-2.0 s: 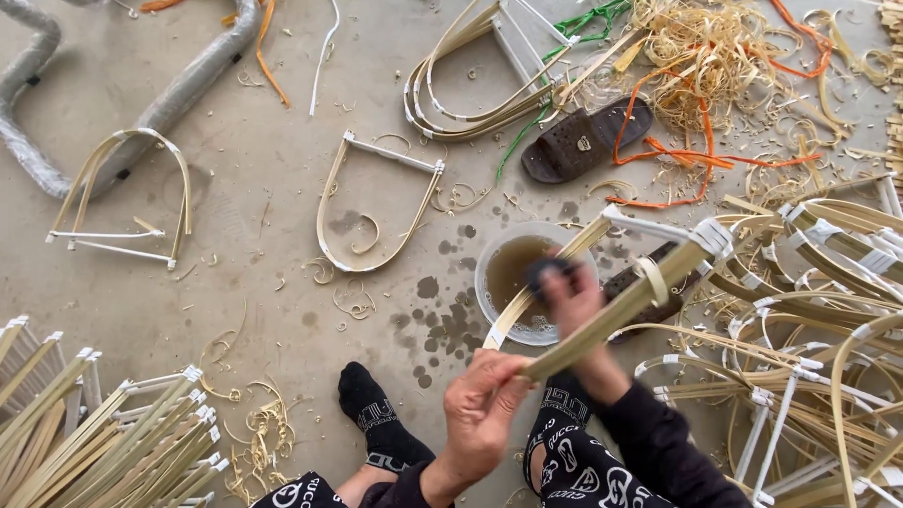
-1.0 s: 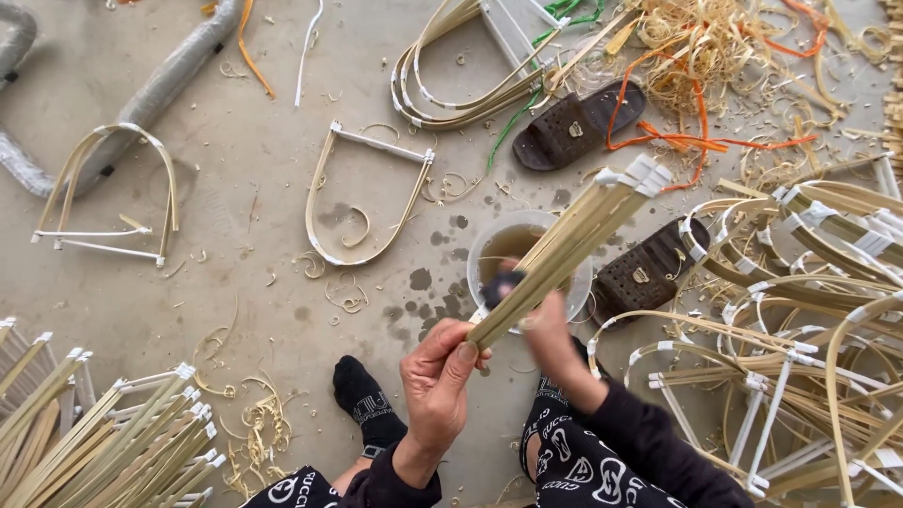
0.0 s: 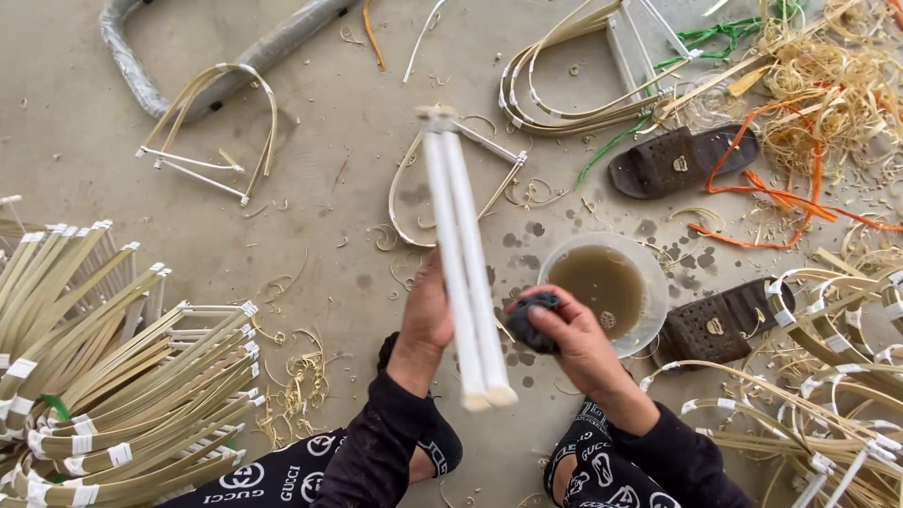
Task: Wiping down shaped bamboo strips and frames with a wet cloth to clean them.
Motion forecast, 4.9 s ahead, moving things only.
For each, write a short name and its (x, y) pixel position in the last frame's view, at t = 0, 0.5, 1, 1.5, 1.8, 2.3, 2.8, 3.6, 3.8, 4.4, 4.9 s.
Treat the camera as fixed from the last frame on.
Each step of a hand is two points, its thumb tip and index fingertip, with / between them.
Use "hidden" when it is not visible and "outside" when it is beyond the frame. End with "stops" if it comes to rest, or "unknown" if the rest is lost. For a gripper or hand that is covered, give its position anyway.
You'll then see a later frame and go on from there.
dark wet cloth: (533, 320) (552, 312) (566, 306) (568, 310) (585, 309) (563, 311) (592, 312) (630, 292) (575, 289) (564, 325) (569, 319)
U-shaped bamboo frame with white crossbar: (463, 268) (615, 360) (572, 368) (510, 335) (580, 378) (575, 367) (524, 357) (552, 310) (574, 338) (591, 295) (605, 289)
left hand: (439, 248)/(466, 240) (512, 281)/(515, 255) (544, 343)/(551, 304) (541, 334)/(556, 306) (530, 341)/(545, 312) (540, 345)/(555, 314) (542, 332)/(554, 313) (546, 347)/(556, 342) (552, 353)/(560, 326) (551, 349)/(549, 317) (552, 356)/(566, 339)
right hand: (537, 308)/(526, 295) (527, 309)/(526, 311) (550, 301)/(563, 298) (560, 300)/(572, 266) (573, 322)/(572, 303) (560, 321)/(571, 293) (579, 307)/(591, 282) (598, 284)/(623, 272) (594, 296)/(627, 269) (553, 326)/(561, 305) (554, 321)/(572, 298)

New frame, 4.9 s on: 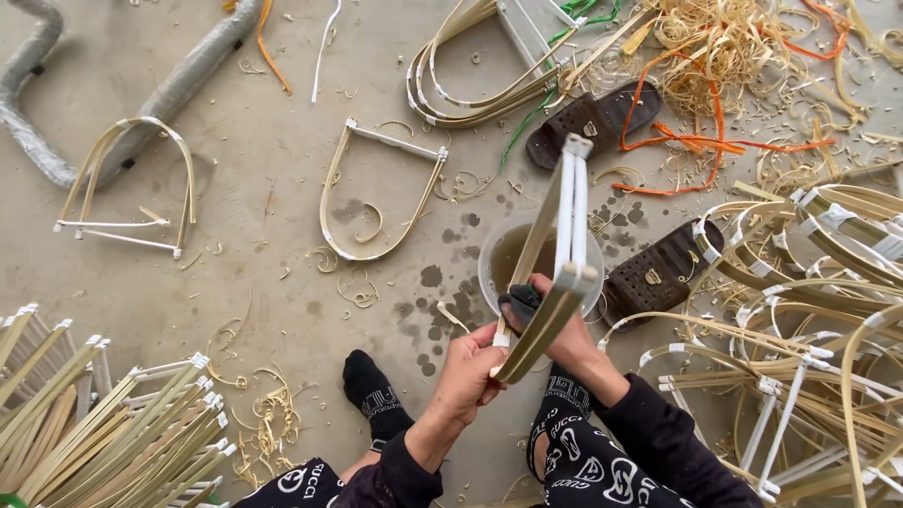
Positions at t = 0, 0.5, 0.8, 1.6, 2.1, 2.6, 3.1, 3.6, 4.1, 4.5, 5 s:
dark wet cloth: (519, 303) (536, 293) (568, 250) (566, 244) (583, 270) (580, 299) (547, 329) (561, 307) (549, 296) (502, 295) (540, 273)
U-shaped bamboo frame with white crossbar: (546, 268) (518, 255) (529, 269) (553, 302) (588, 318) (653, 257) hidden hidden hidden hidden hidden
U-shaped bamboo frame with white crossbar: (378, 189) (378, 189) (378, 189) (378, 189) (378, 189) (378, 189) (378, 189) (349, 162) (369, 167) (557, 255) (545, 241)
left hand: (506, 345)/(519, 324) (508, 351)/(506, 354) (521, 355)/(524, 352) (502, 356)/(515, 339) (509, 355)/(522, 339) (523, 302)/(533, 297) (461, 254)/(447, 229) (350, 237)/(350, 226) (337, 274)/(345, 261) (470, 358)/(479, 353) (470, 344)/(482, 335)
right hand: (506, 309)/(520, 282) (521, 301)/(527, 283) (552, 247)/(560, 237) (553, 237)/(541, 240) (569, 249)/(555, 246) (570, 279)/(555, 274) (538, 311)/(527, 307) (561, 286)/(547, 281) (547, 275)/(531, 258) (479, 296)/(481, 291) (513, 268)/(512, 256)

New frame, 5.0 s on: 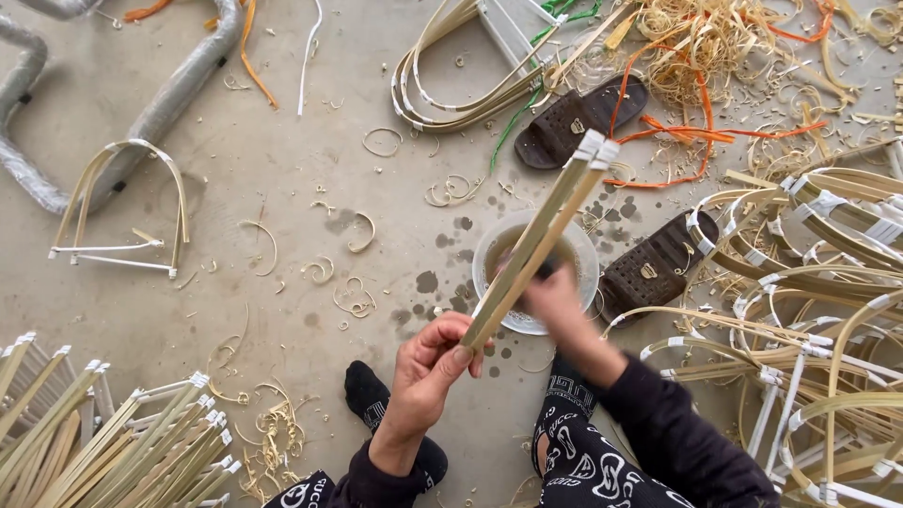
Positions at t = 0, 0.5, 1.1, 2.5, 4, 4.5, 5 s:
dark wet cloth: (536, 274) (587, 206) (540, 274) (530, 299) (562, 255) (513, 272) (504, 310)
U-shaped bamboo frame with white crossbar: (536, 243) (550, 264) (531, 329) (500, 326) (525, 293) (535, 333) (456, 272)
left hand: (467, 350)/(480, 341) (478, 373)/(490, 367) (473, 329)/(500, 334) (466, 334)/(484, 344) (497, 376)/(505, 358) (446, 285)/(478, 295) (359, 325)/(411, 356)
right hand: (509, 270)/(507, 259) (562, 199)/(566, 198) (517, 265)/(523, 262) (506, 295)/(499, 276) (532, 242)/(534, 239) (501, 265)/(495, 252) (492, 295)/(492, 278)

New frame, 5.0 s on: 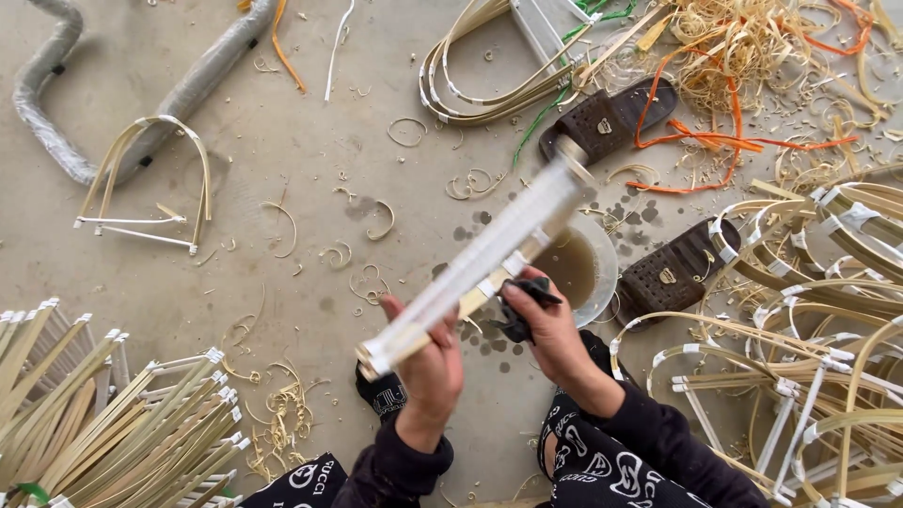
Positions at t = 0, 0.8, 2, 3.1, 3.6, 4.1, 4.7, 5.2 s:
dark wet cloth: (523, 306) (512, 285) (512, 303) (524, 301) (515, 317) (521, 294) (501, 301) (488, 325)
U-shaped bamboo frame with white crossbar: (477, 265) (495, 327) (525, 318) (482, 281) (476, 295) (525, 304) (520, 308) (530, 343)
left hand: (381, 310)/(430, 345) (409, 337)/(444, 371) (436, 339)/(459, 372) (485, 352)/(488, 324) (486, 358)/(489, 330) (480, 330)/(492, 302) (473, 320)/(488, 300) (458, 313)/(477, 297)
right hand: (512, 290)/(512, 274) (500, 291)/(507, 298) (495, 302)/(499, 307) (513, 305)/(518, 300) (501, 318)/(498, 295) (511, 312)/(522, 272) (498, 313)/(500, 287) (485, 332)/(478, 306)

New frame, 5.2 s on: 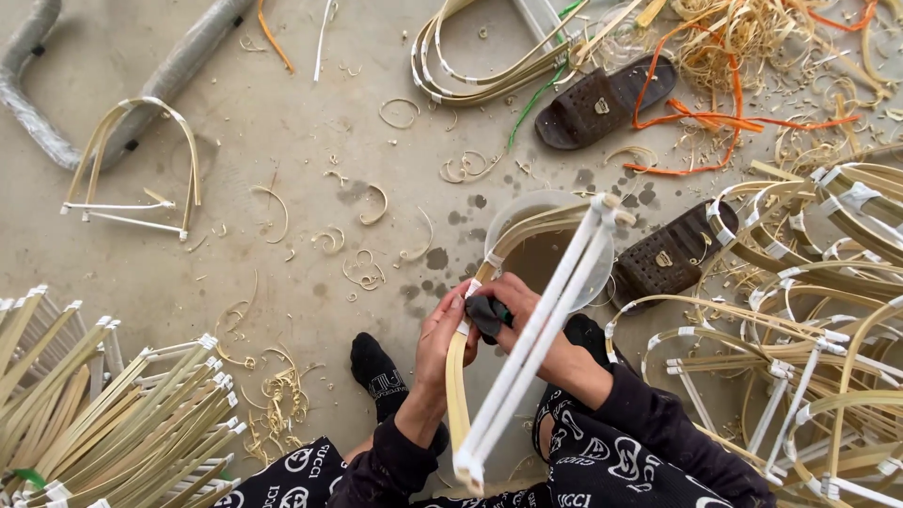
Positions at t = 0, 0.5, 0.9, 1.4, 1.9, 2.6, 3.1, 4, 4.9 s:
dark wet cloth: (487, 313) (552, 274) (510, 284) (518, 286) (518, 275) (531, 296) (498, 297) (544, 269) (573, 269)
U-shaped bamboo frame with white crossbar: (529, 332) (508, 272) (539, 252) (547, 253) (527, 258) (524, 268) (524, 264) (491, 331) (527, 352)
left hand: (456, 302)/(476, 286) (473, 299)/(491, 289) (498, 323)/(508, 302) (500, 333)/(514, 311) (506, 318)/(516, 309) (498, 327)/(508, 326) (506, 335)/(507, 322) (512, 333)/(528, 332) (519, 342)/(534, 333)
right hand: (484, 321)/(477, 295) (554, 268)/(544, 255) (503, 281)/(517, 260) (501, 292)/(528, 251) (501, 280)/(515, 255) (502, 302)/(507, 268) (495, 306)/(502, 291) (531, 265)/(534, 247) (549, 259)/(562, 244)

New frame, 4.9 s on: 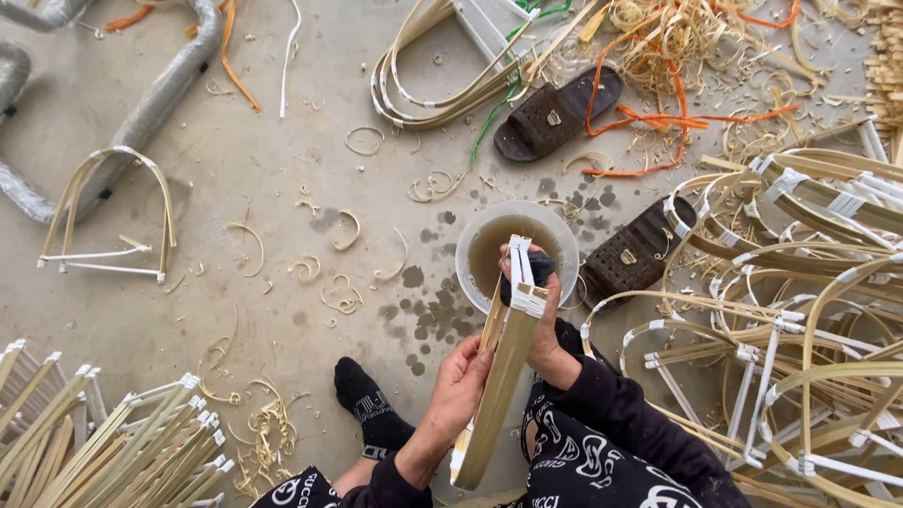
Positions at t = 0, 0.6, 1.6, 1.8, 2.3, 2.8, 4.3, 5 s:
dark wet cloth: (533, 274) (506, 300) (559, 236) (498, 316) (566, 225) (579, 241) (572, 296) (532, 240)
U-shaped bamboo frame with white crossbar: (499, 360) (466, 351) (506, 306) (490, 277) (505, 293) (506, 310) hidden hidden
U-shaped bamboo frame with white crossbar: (451, 54) (451, 54) (451, 54) (451, 54) (451, 54) (451, 54) (450, 44) (443, 140)
left hand: (490, 351)/(505, 340) (478, 349)/(491, 343) (481, 374)/(492, 339) (481, 359)/(488, 329) (484, 370)/(497, 331) (485, 379)/(496, 353) (462, 138)/(450, 93) (400, 245)/(416, 230)
right hand: (509, 267)/(521, 251) (492, 294)/(487, 276) (525, 237)/(527, 214) (472, 327)/(474, 297) (536, 223)/(539, 218) (543, 247)/(553, 237) (552, 295)/(549, 283) (520, 225)/(510, 204)

